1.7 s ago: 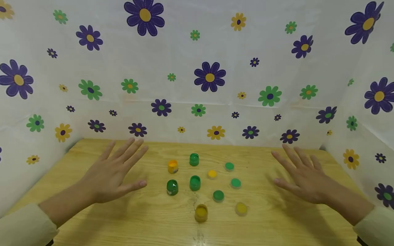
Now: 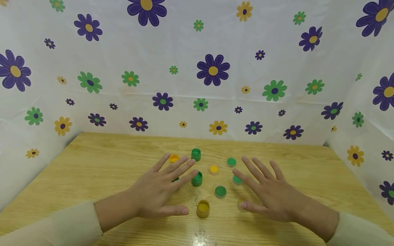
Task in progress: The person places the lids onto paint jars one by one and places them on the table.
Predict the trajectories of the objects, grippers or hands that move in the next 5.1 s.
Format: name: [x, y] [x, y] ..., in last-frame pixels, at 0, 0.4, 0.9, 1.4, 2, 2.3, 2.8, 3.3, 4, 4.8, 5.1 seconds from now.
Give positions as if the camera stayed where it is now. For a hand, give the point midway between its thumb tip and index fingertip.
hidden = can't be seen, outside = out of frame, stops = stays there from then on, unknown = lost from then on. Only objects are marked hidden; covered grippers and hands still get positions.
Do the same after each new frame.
ochre yellow jar lid: [242, 204] [242, 204] [242, 204] [242, 204] [242, 204] [242, 202] [242, 198] [237, 191] [228, 189] [211, 205] [209, 205]
left hand: [188, 185] [196, 192] [202, 196] [201, 201] [202, 201] [203, 200] [206, 206] [204, 205] [206, 206] [203, 205] [201, 204]

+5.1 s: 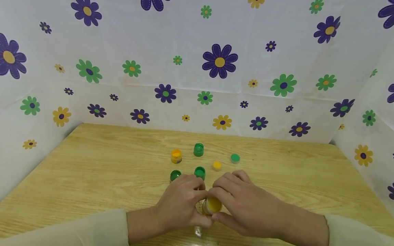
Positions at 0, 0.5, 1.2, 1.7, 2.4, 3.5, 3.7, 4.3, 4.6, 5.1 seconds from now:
ochre yellow paint jar: [208, 208] [209, 208] [212, 211] [211, 216] hidden [213, 218] stops
ochre yellow jar lid: [213, 204] [213, 205] [215, 208] [214, 215] hidden [217, 214] stops
left hand: [204, 202] [203, 205] [207, 211] [211, 212] [211, 218] [210, 212] stops
right hand: [202, 203] [202, 204] [206, 205] [202, 210] [206, 215] [206, 209] [207, 209] [209, 206] [209, 205] [205, 209]

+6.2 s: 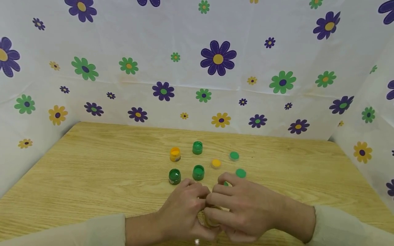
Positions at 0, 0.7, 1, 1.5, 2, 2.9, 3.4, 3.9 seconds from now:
ochre yellow paint jar: [210, 219] [211, 219] [210, 217] [210, 215] [211, 213] [213, 209] [213, 209] [214, 213]
ochre yellow jar lid: [213, 219] [214, 218] [214, 215] [214, 212] [215, 210] [215, 207] [216, 207] [217, 210]
right hand: [207, 213] [205, 213] [204, 211] [200, 205] [203, 205] [207, 204] [208, 202] [203, 204]

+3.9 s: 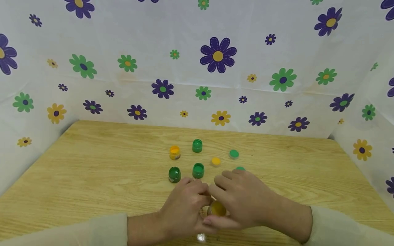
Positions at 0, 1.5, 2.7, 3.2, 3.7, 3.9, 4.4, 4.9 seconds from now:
ochre yellow paint jar: [214, 211] [214, 222] [214, 218] [215, 215] [215, 207] [215, 207] [213, 212] [212, 222]
ochre yellow jar lid: [217, 208] [217, 220] [218, 215] [219, 212] [218, 204] [218, 204] [216, 210] [215, 221]
left hand: [211, 211] [215, 217] [212, 213] [211, 215] [207, 204] [206, 204] [207, 211] [212, 216]
right hand: [203, 203] [207, 213] [209, 206] [213, 207] [213, 201] [214, 201] [209, 205] [204, 216]

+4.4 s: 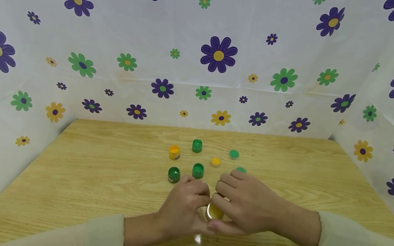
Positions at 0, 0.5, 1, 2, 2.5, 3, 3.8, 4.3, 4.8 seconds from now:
ochre yellow paint jar: [213, 213] [212, 223] [213, 228] [212, 225] [214, 220] [218, 219] [238, 195] [250, 185] [264, 177]
ochre yellow jar lid: [215, 211] [215, 222] [215, 227] [216, 223] [218, 218] [220, 217] [240, 193] [251, 183] [265, 174]
left hand: [207, 212] [212, 217] [216, 221] [213, 219] [215, 214] [211, 215] [187, 190] [175, 177] [168, 169]
right hand: [208, 206] [204, 217] [203, 221] [203, 217] [206, 211] [209, 211] [227, 190] [240, 181] [252, 171]

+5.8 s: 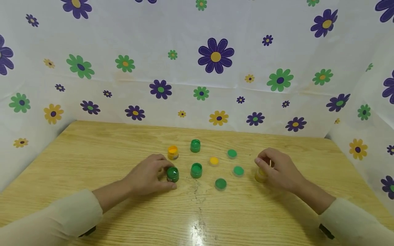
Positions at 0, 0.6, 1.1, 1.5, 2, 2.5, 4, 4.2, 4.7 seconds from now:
dark green paint jar: [172, 174] [173, 175] [174, 180] [182, 185] [189, 188] [193, 189] [199, 195] [201, 195] [203, 197]
dark green jar lid: [220, 184] [220, 184] [220, 184] [220, 184] [220, 184] [217, 189] [206, 191] stops
left hand: [170, 175] [171, 175] [172, 180] [181, 187] [188, 188] [191, 190] [198, 193] [200, 194] [201, 195]
right hand: [246, 158] [232, 162] [228, 167] [226, 169] [217, 175] [205, 184] [197, 187] stops

